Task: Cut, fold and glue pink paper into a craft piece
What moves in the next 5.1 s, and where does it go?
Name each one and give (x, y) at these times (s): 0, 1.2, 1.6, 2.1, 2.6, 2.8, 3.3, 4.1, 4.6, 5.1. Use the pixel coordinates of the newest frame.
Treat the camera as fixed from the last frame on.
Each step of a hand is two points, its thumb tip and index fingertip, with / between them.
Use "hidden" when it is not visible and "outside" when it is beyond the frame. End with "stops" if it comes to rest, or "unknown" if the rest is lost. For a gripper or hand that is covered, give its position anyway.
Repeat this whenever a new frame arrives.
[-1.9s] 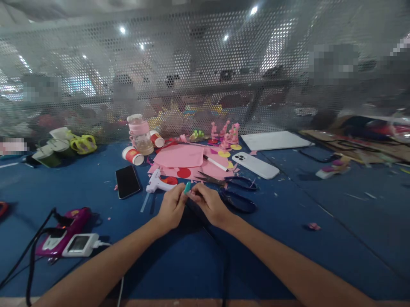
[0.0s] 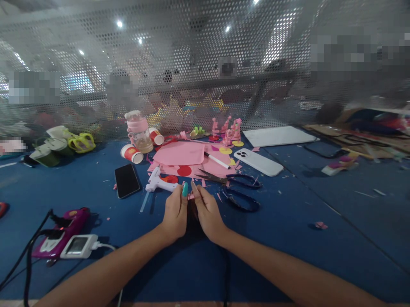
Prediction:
left hand: (187, 190)/(189, 198) (187, 190)/(190, 197) (188, 192)/(191, 198) (185, 190)/(186, 198) (191, 185)/(187, 194) (193, 187)/(191, 195) (191, 189)/(193, 193) (190, 191)/(190, 183) (186, 188)/(185, 198) (187, 185)/(187, 193)

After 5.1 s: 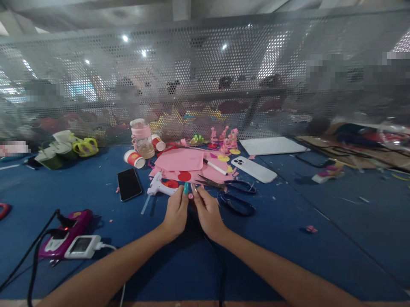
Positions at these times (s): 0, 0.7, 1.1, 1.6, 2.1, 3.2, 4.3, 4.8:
small rolled pink paper piece: (191, 196) (191, 198) (195, 198) (207, 211) (208, 212) (207, 212) (202, 190) (202, 190)
left hand: (188, 189)/(188, 197) (189, 192)/(193, 195) (196, 200)/(201, 190) (194, 196)/(196, 183) (195, 197)/(197, 183) (192, 191)/(195, 184) (155, 154)/(150, 156) (155, 153)/(155, 154)
right hand: (193, 190)/(193, 202) (193, 193)/(194, 205) (201, 195)/(198, 205) (207, 181)/(196, 192) (200, 185)/(195, 194) (203, 185)/(199, 190) (210, 181)/(211, 184) (279, 198)/(290, 206)

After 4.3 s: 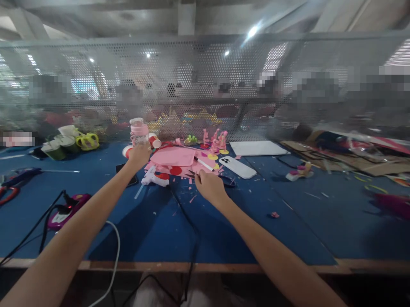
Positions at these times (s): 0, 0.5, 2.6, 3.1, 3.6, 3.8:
large pink paper sheet: (174, 157) (174, 157) (170, 160) (178, 145) (187, 136) (187, 134)
left hand: (151, 150)/(147, 151) (152, 150)/(151, 150) (151, 159)/(149, 156) (144, 158)/(146, 155) (163, 191)/(164, 184) (167, 195)/(163, 190)
right hand: (197, 175)/(198, 178) (254, 191)/(263, 198) (178, 170)/(172, 161) (187, 150)/(184, 150) (195, 140)/(192, 141) (196, 137)/(194, 138)

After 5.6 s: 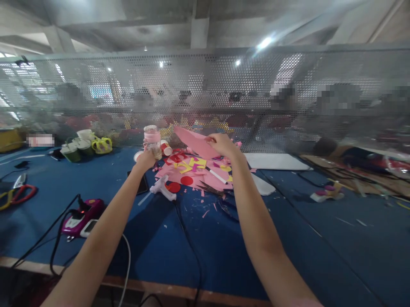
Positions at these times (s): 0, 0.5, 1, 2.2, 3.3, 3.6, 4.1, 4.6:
large pink paper sheet: (197, 143) (185, 151) (188, 139) (179, 151) (187, 171) (204, 184) stops
blue-handled scissors: (224, 199) (224, 199) (224, 199) (261, 215) (264, 198) stops
left hand: (154, 160)/(154, 155) (165, 159)/(167, 144) (173, 147)/(172, 153) (165, 152)/(166, 150) (172, 160)/(173, 157) (185, 174)/(186, 166) (189, 150)/(188, 146) (190, 141)/(189, 140)
right hand: (208, 142)/(204, 141) (197, 150)/(189, 149) (204, 134)/(206, 112) (248, 192)/(246, 190) (231, 174)/(236, 171) (203, 194)/(201, 179) (195, 197)/(194, 184) (196, 196)/(195, 184)

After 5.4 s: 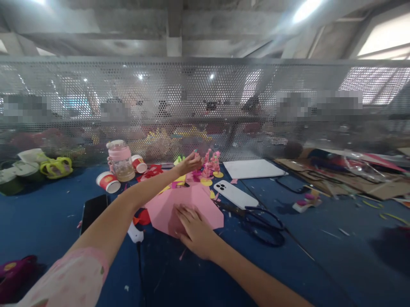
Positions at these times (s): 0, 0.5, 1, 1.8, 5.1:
left hand: (193, 165)/(204, 165) (173, 162)/(172, 155) (170, 161)/(170, 157) (166, 166)/(168, 161) (175, 165)/(176, 161)

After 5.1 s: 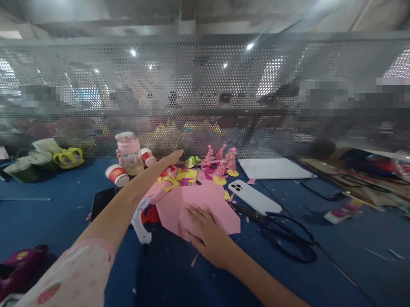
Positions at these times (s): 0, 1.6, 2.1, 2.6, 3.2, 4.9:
left hand: (184, 159)/(185, 155) (176, 151)/(177, 150) (171, 144)/(171, 142) (151, 135)/(152, 138) (172, 201)/(179, 193) (156, 208)/(157, 206)
right hand: (187, 233)/(182, 210) (188, 232)/(183, 210) (188, 233)/(182, 209) (188, 232)/(183, 209) (198, 213)/(193, 198) (272, 227)/(269, 219)

